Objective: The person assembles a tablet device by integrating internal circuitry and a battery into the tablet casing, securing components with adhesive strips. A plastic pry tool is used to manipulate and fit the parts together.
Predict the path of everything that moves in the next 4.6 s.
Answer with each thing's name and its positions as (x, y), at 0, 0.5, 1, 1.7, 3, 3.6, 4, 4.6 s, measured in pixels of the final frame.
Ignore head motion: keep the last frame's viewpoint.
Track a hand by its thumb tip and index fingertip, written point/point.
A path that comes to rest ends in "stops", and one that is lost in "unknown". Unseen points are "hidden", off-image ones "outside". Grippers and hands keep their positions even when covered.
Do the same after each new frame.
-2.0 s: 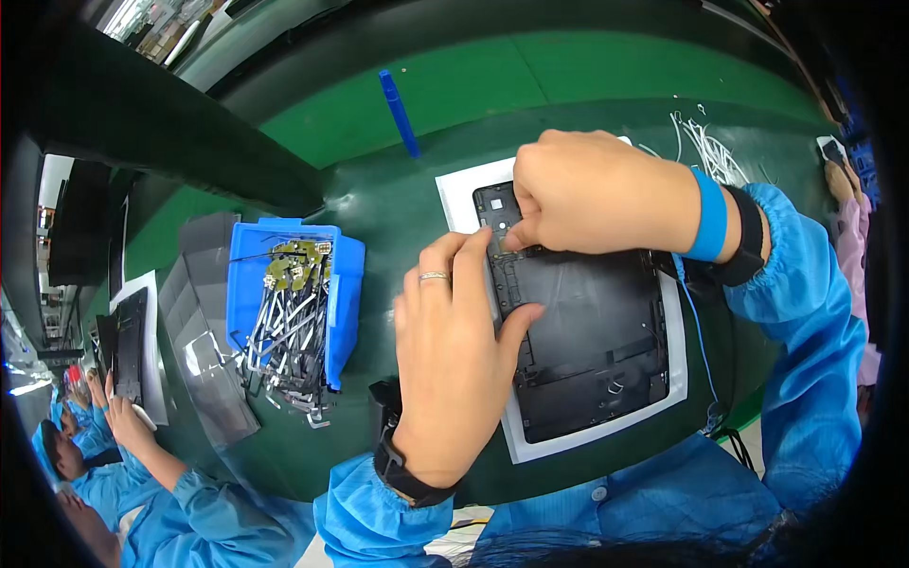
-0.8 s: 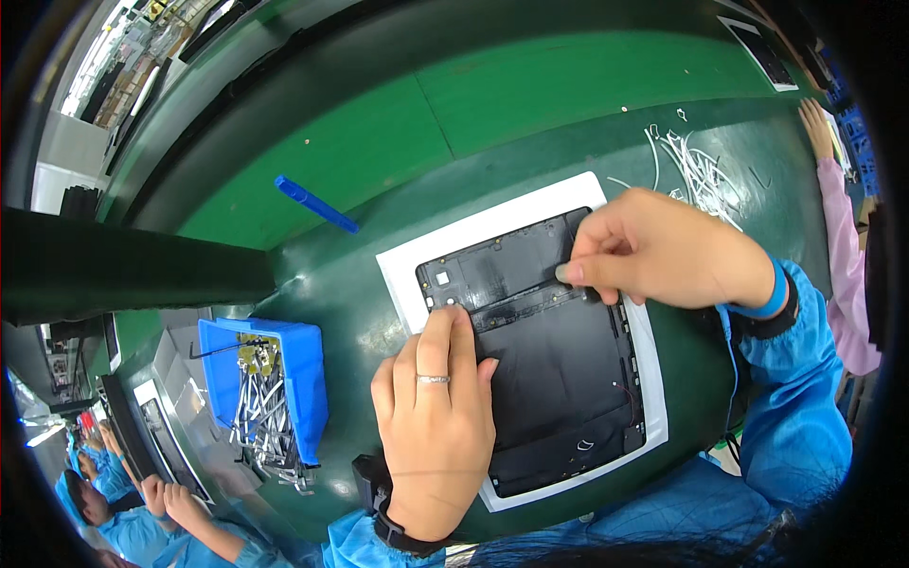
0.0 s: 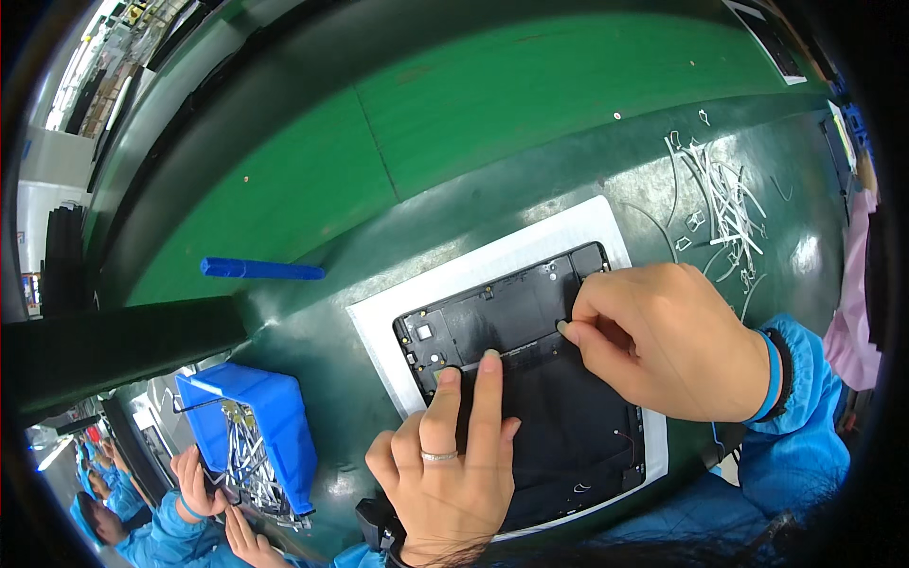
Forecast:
left hand: (488, 429)/(466, 364) (472, 408)/(475, 368) (503, 412)/(477, 361) (479, 409)/(458, 376) (512, 424)/(469, 371) (431, 377)/(477, 364) (443, 389)/(462, 367) (494, 418)/(497, 394)
right hand: (587, 333)/(601, 329) (586, 339)/(607, 332) (590, 337)/(608, 329) (590, 339)/(600, 323) (603, 361)/(611, 352) (595, 342)/(606, 329) (596, 340)/(604, 329) unknown

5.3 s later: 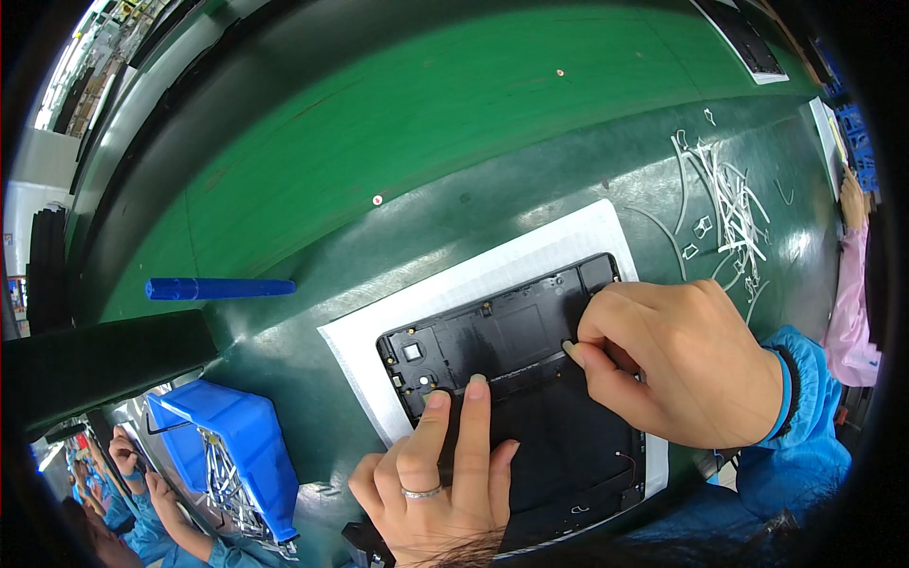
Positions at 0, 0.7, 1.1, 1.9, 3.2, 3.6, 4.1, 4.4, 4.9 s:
left hand: (416, 384)/(457, 373) (480, 425)/(463, 374) (492, 421)/(467, 364) (484, 438)/(467, 383) (479, 431)/(472, 376) (480, 439)/(464, 377) (499, 434)/(472, 370) (495, 436)/(478, 372) (488, 418)/(478, 363)
right hand: (596, 357)/(608, 345) (594, 357)/(610, 348) (591, 333)/(639, 329) (599, 341)/(635, 305) (682, 376)/(622, 331) (651, 411)/(601, 363) (655, 396)/(609, 346) (640, 397)/(597, 351) (602, 493)/(597, 489)

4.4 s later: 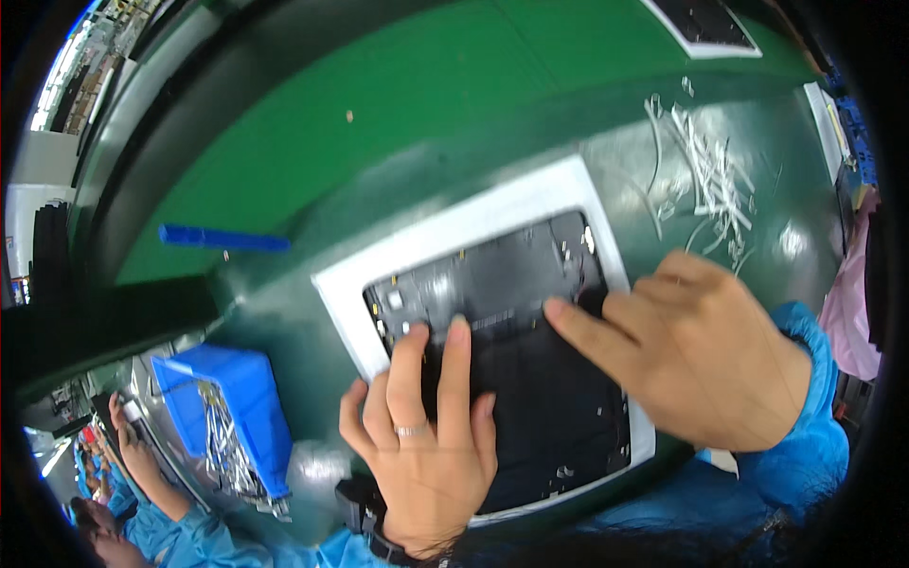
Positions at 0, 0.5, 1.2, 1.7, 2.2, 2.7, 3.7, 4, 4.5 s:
black tablet casing with white protective sheet: (507, 351) (507, 351) (507, 351) (507, 351) (532, 409) (541, 436) hidden hidden hidden
black tablet casing with white protective sheet: (702, 18) (702, 18) (702, 18) (702, 18) (702, 18) (702, 18) (702, 18) outside outside
thin black flex cable with yellow end: (491, 319) (491, 319) (491, 319) (491, 319) (498, 320) (399, 225) hidden hidden hidden
left hand: (479, 400)/(458, 333) (470, 381)/(456, 321) (455, 427)/(423, 426) (422, 339)/(337, 316) (407, 319)/(365, 313) (319, 320)/(267, 279) (539, 352)/(501, 303) (537, 351)/(503, 302) (532, 354)/(493, 299)
right hand: (621, 360)/(574, 312) (587, 464)/(582, 458) (643, 417)/(663, 393) (601, 475)/(583, 428) (603, 365)/(605, 272) (667, 297)/(645, 268) outside/(670, 5) (679, 24)/(692, 27) outside

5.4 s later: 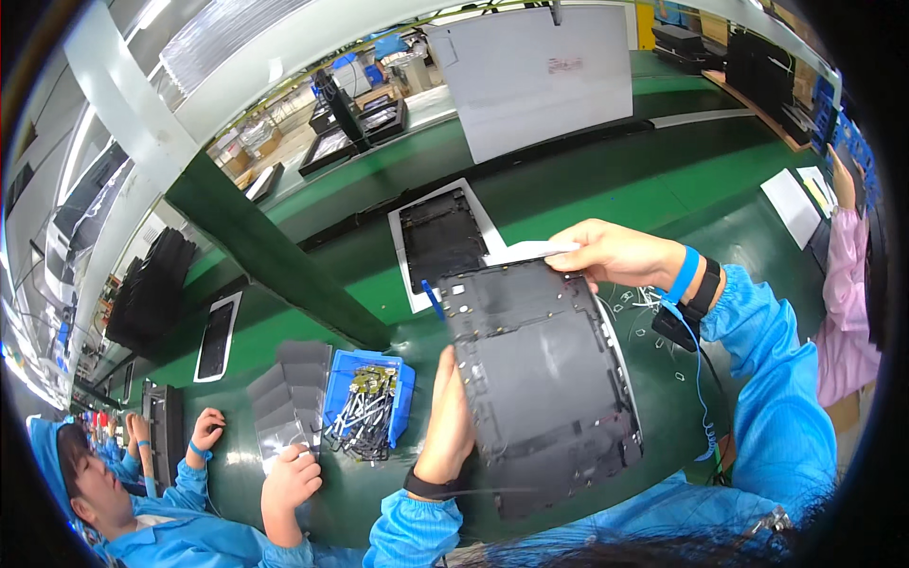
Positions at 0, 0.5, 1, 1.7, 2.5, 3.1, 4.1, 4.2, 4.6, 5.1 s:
blue pen-shaped pry tool: (433, 300) (433, 300) (433, 300) (416, 291) (496, 328) (540, 457) (424, 301) (418, 307) stops
left hand: (461, 353)/(488, 345) (444, 344)/(477, 337) (498, 379)/(479, 362) (431, 288)/(431, 284) (512, 387)/(459, 341) (513, 385)/(464, 344) (378, 375)/(376, 365) (370, 373)/(368, 362) (358, 379)/(355, 369) (511, 373)/(516, 348)
right hand: (549, 261)/(540, 274) (546, 264)/(540, 282) (592, 303)/(598, 309) (678, 371)/(686, 374) (495, 346)/(497, 342) (542, 469)/(532, 464) (443, 320)/(438, 290) (447, 323)/(440, 291) (523, 386)/(510, 363) (545, 364)/(538, 357)

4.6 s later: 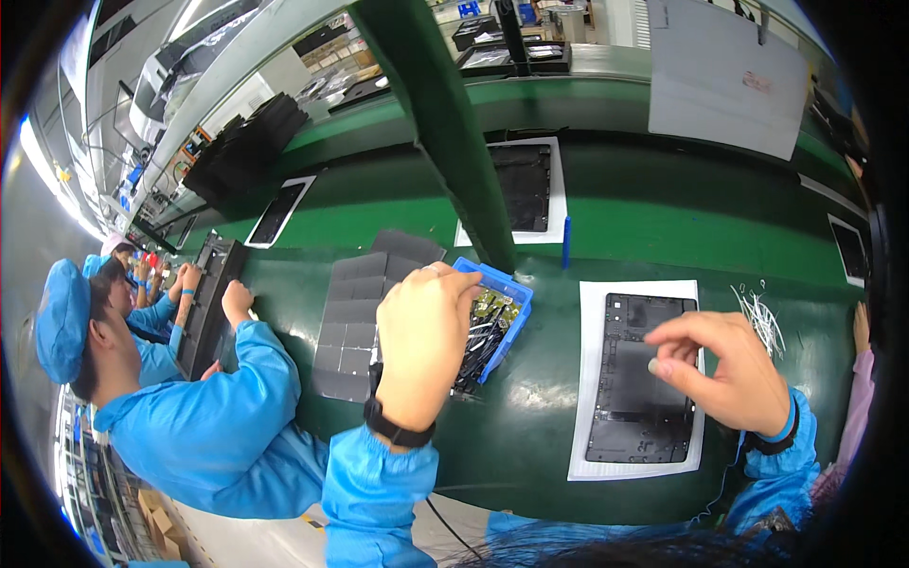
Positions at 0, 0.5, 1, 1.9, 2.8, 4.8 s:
thin black flex cable with yellow end: hidden (674, 344) (653, 375) (648, 365) (646, 354) (674, 343)
left hand: (475, 294)/(476, 283) (648, 349)/(673, 325) (644, 369)/(641, 359) (631, 362)/(630, 353) (637, 361)/(639, 346) (642, 350)/(635, 338)
right hand: (656, 367)/(653, 339) (684, 353)/(677, 344) (665, 387)/(665, 370) (663, 377)/(663, 360) (661, 376)/(664, 361) (706, 368)/(714, 364)

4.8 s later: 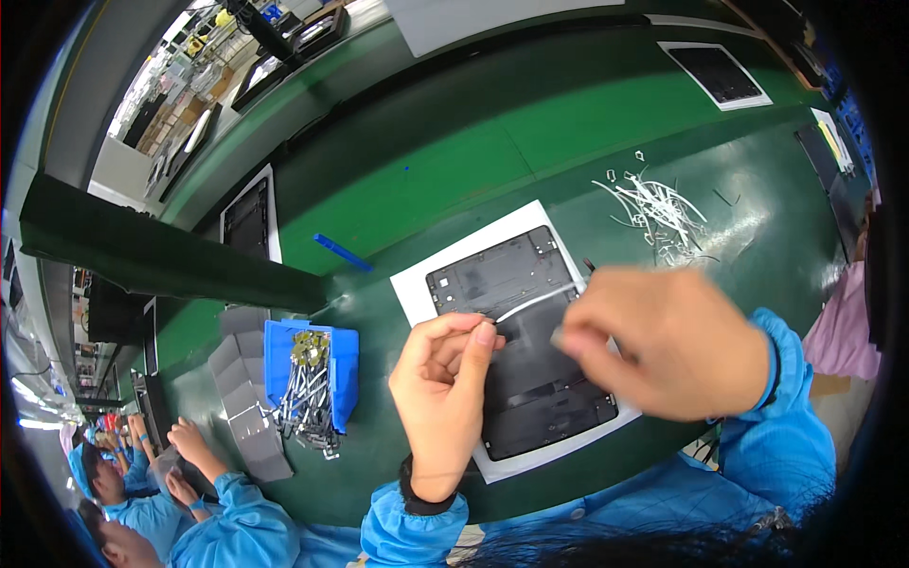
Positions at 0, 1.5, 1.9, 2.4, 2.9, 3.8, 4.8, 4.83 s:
thin black flex cable with yellow end: (531, 302) (485, 324) (468, 305) (478, 311) (502, 300) stops
left hand: (486, 333)/(472, 320) (471, 344)/(474, 331) (459, 348)/(429, 302) (473, 351)/(464, 313) (469, 354)/(467, 317) (472, 357)/(480, 322) (473, 329)/(468, 295) (474, 328)/(469, 294)
right hand: (579, 332)/(591, 320) (533, 282)/(520, 266) (478, 294)/(500, 301) (495, 299)/(514, 297) (543, 290)/(551, 297) (550, 288)/(561, 287) stops

